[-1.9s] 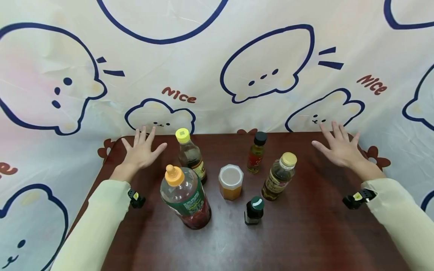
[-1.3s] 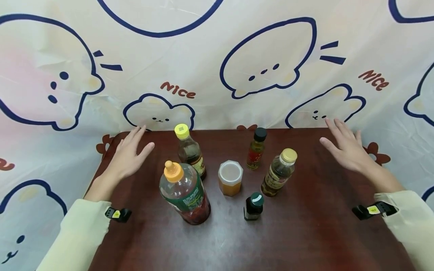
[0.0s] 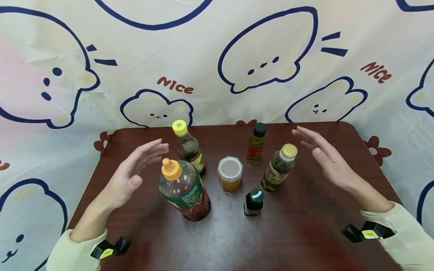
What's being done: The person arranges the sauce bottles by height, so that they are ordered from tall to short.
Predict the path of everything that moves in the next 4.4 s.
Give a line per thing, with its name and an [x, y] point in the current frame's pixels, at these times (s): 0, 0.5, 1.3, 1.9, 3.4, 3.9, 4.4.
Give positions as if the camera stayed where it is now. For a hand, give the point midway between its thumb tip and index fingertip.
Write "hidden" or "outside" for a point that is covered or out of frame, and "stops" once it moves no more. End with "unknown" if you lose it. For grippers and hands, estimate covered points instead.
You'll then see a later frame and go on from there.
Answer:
large ketchup squeeze bottle with orange nozzle: [184, 191] [184, 191] [184, 191] [183, 191] [144, 155] [142, 134] [148, 123]
left hand: [150, 155] [165, 172] [181, 180] [182, 179] [131, 133] [128, 107] [139, 98]
right hand: [298, 136] [283, 143] [269, 155] stops

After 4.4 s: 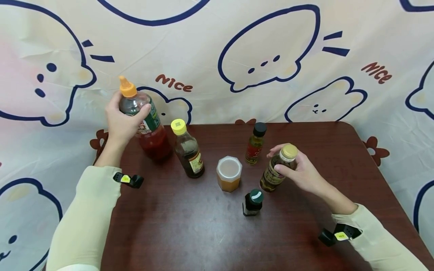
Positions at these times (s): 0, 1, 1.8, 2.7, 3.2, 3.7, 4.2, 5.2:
large ketchup squeeze bottle with orange nozzle: [146, 122] [150, 116] stops
left hand: [136, 96] [139, 90] [139, 90] [128, 92] [120, 115] [127, 132] [146, 140] [178, 138]

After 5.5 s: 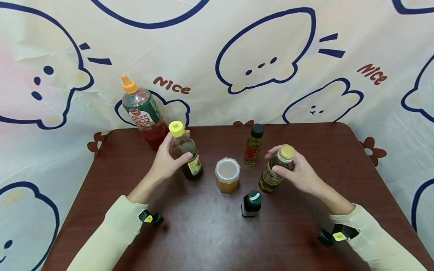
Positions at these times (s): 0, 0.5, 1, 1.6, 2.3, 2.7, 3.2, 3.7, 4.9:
dark sauce bottle with bright yellow cap: [186, 152] [187, 151] [188, 152] [189, 146] [190, 126] [190, 122] [192, 119] stops
left hand: [184, 141] [189, 143] [190, 142] [191, 137] [192, 117] [191, 110] [193, 108] stops

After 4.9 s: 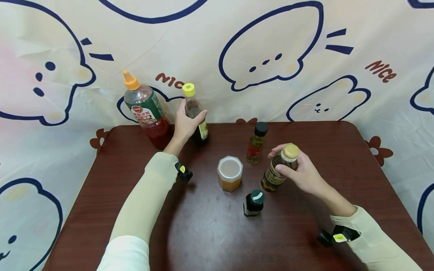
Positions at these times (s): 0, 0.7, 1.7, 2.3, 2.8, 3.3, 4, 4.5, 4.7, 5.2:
oil bottle with gold cap: hidden [279, 169] [289, 136] [275, 117] [260, 112] [251, 114] [244, 118] [243, 118] [241, 118] [239, 117]

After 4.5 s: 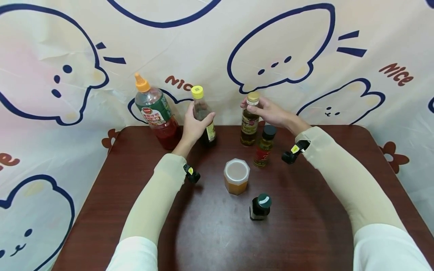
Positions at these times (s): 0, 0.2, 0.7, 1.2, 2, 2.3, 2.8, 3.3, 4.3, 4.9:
right hand: [241, 105] [240, 105] [237, 105] [236, 105] [243, 100] [254, 99] [267, 108] [266, 129] [254, 143] [254, 142]

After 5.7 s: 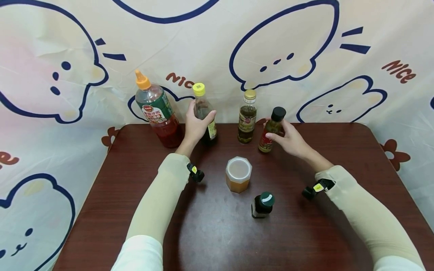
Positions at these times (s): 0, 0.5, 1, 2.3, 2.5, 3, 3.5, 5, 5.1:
small oil bottle with black cap and red label: [271, 131] [274, 123] [275, 121] stops
right hand: [262, 125] [266, 117] [267, 115] [268, 114] [268, 114] [270, 115] [278, 120] [278, 160] [276, 164]

